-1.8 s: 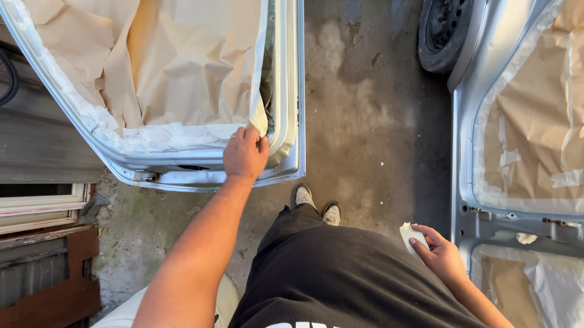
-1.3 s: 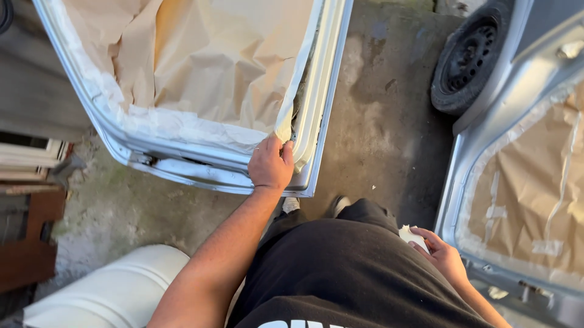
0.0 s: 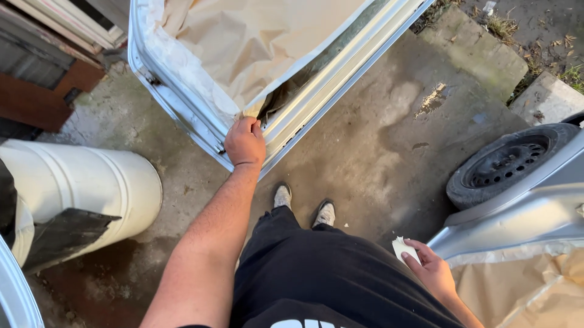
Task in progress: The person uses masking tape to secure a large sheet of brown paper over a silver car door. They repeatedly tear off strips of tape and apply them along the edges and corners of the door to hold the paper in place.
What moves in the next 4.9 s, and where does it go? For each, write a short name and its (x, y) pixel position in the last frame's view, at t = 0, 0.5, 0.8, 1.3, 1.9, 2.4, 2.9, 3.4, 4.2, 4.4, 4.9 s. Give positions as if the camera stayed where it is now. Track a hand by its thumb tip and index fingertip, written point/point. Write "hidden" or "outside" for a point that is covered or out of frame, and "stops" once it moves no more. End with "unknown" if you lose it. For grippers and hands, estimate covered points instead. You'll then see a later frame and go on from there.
roll of cream masking tape: (406, 251) (392, 231) (378, 211) (347, 195) (360, 193) (360, 190) (363, 196) (366, 200) (352, 186) (348, 179) (341, 187)
left hand: (256, 125)/(255, 125) (251, 140)/(244, 122) (254, 132)/(250, 114) (259, 128)/(251, 102) (261, 125)/(259, 103) (262, 127)/(268, 107) (275, 113)/(289, 94) (280, 110)/(288, 92) (291, 109)/(299, 108) (277, 125)/(269, 111) (271, 112)/(273, 103)
right hand: (406, 257)/(406, 243) (392, 239)/(392, 225) (378, 221)/(379, 204) (350, 208)/(350, 201) (359, 200)/(360, 187) (359, 197)/(359, 185) (358, 201)/(361, 189) (360, 206)/(363, 192) (350, 185)/(351, 169) (348, 179)/(347, 160) (338, 187)/(338, 170)

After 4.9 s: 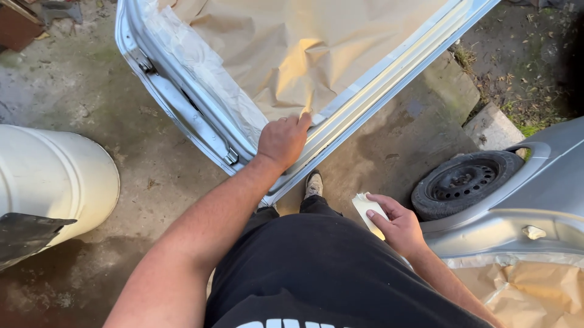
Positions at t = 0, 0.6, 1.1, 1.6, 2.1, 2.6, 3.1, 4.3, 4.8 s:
roll of cream masking tape: (370, 214) (376, 220) (374, 218) (363, 196) (334, 186) (342, 189) (343, 191) (358, 191) (383, 172)
left hand: (301, 128)/(305, 119) (314, 122)/(320, 118) (309, 116)/(311, 125) (284, 157)/(290, 147) (289, 151)/(286, 148) (286, 148)/(285, 150) (286, 145)/(282, 147) (321, 170)/(302, 138) (315, 167)/(308, 141)
right hand: (368, 213)/(367, 196) (373, 221)/(373, 204) (374, 223)/(373, 206) (361, 201)/(361, 171) (332, 194)/(327, 164) (341, 194)/(338, 164) (342, 198)/(339, 168) (362, 198)/(355, 172) (388, 179)/(374, 156)

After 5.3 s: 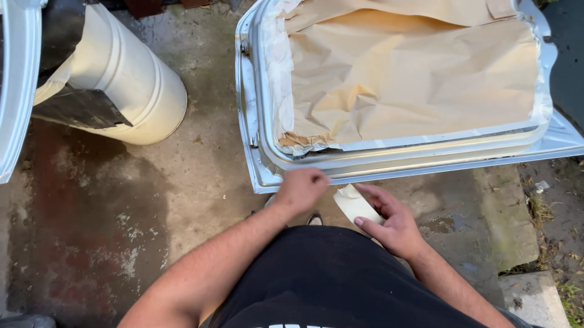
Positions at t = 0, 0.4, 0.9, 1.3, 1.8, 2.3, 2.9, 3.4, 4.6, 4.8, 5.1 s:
roll of cream masking tape: (358, 207) (372, 214) (377, 220) (383, 228) (385, 231) (383, 230) (381, 231) (383, 235) (389, 232) stops
left hand: (327, 183)/(328, 180) (300, 174)/(283, 153) (307, 178)/(304, 157) (293, 163)/(292, 163) (292, 154)/(282, 154) (305, 186)/(301, 165) (297, 158)/(294, 151) (294, 155)/(298, 150) (297, 159)/(300, 151) (293, 160)/(307, 145) (284, 160)/(296, 155)
right hand: (353, 220)/(355, 182) (370, 226)/(371, 193) (379, 230)/(378, 200) (384, 239)/(384, 208) (385, 242)/(387, 213) (383, 239)/(384, 211) (382, 243)/(382, 214) (384, 249)/(385, 219) (390, 243)/(390, 216) stops

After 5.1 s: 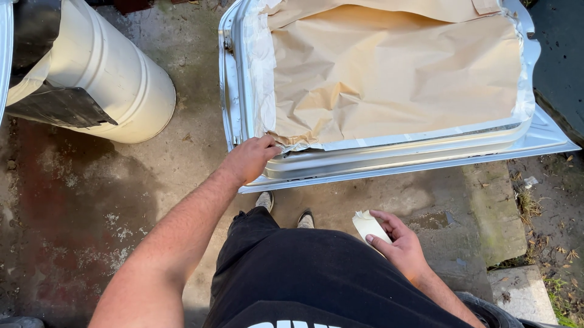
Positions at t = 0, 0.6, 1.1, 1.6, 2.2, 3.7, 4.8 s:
roll of cream masking tape: (371, 231) (370, 233) (366, 232) (365, 226) (294, 178) (308, 59) (301, 60)
short strip of masking tape: hidden hidden hidden hidden hidden (232, 139) (270, 150)
left hand: (265, 157)/(278, 152) (280, 164)/(283, 153) (272, 155)/(278, 152) (261, 151)/(262, 142) (278, 176)/(280, 160) (222, 136)/(216, 127) (262, 142)/(263, 120)
right hand: (370, 241)/(372, 213) (370, 244)/(372, 216) (366, 244)/(366, 216) (365, 236)/(367, 206) (285, 190)/(293, 150) (311, 80)/(301, 45) (270, 170)/(279, 170)

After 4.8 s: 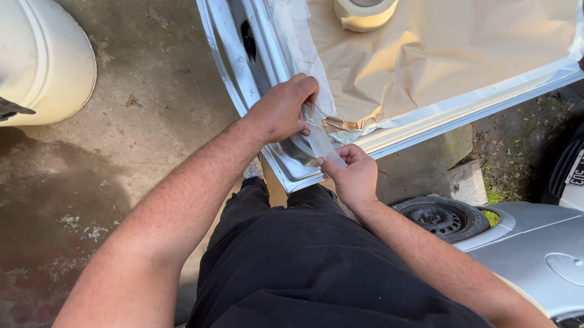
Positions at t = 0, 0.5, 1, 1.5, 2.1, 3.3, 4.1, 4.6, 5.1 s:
short strip of masking tape: (320, 139) (317, 136) (325, 145) (324, 144) (328, 146) (331, 139) stops
left hand: (310, 131)/(310, 105) (285, 96)/(285, 97) (302, 147)/(308, 133) (300, 168)/(313, 139) (300, 167)/(318, 141) (298, 168)/(326, 143) stops
right hand: (321, 161)/(329, 158) (323, 161)/(332, 160) (328, 159)/(337, 155) (336, 155)/(348, 154) (340, 158)/(354, 156) (347, 142)/(353, 135) (352, 139)/(353, 136) (348, 147)/(354, 140) (352, 144)/(362, 136)

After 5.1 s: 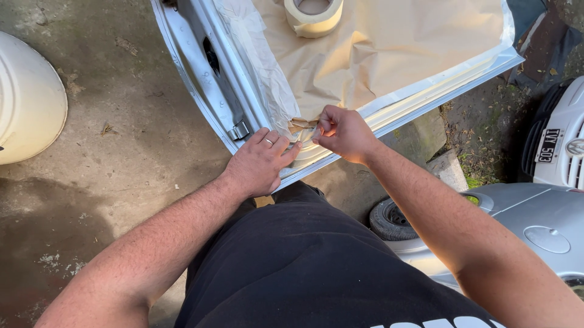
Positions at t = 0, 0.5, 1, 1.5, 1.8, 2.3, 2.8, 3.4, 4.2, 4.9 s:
short strip of masking tape: (304, 136) (304, 138) (303, 138) (302, 136) (302, 136) (303, 134) (299, 133) (301, 133) (286, 138) (288, 129)
left hand: (275, 170)/(296, 144) (275, 170)/(295, 144) (276, 170)/(296, 144) (276, 170)/(296, 143) (280, 174)/(302, 143) (285, 177)/(303, 142) (292, 181)/(304, 141) (292, 185)/(304, 142) (288, 174)/(279, 135) (286, 173)/(286, 129)
right hand: (322, 140)/(330, 131) (322, 141)/(334, 138) (320, 138)/(329, 136) (321, 136)/(325, 136) (321, 135)/(323, 137) (322, 136)/(329, 135) (314, 131)/(322, 130) (335, 155)/(324, 152) (307, 189)/(293, 144) (294, 174)/(289, 141)

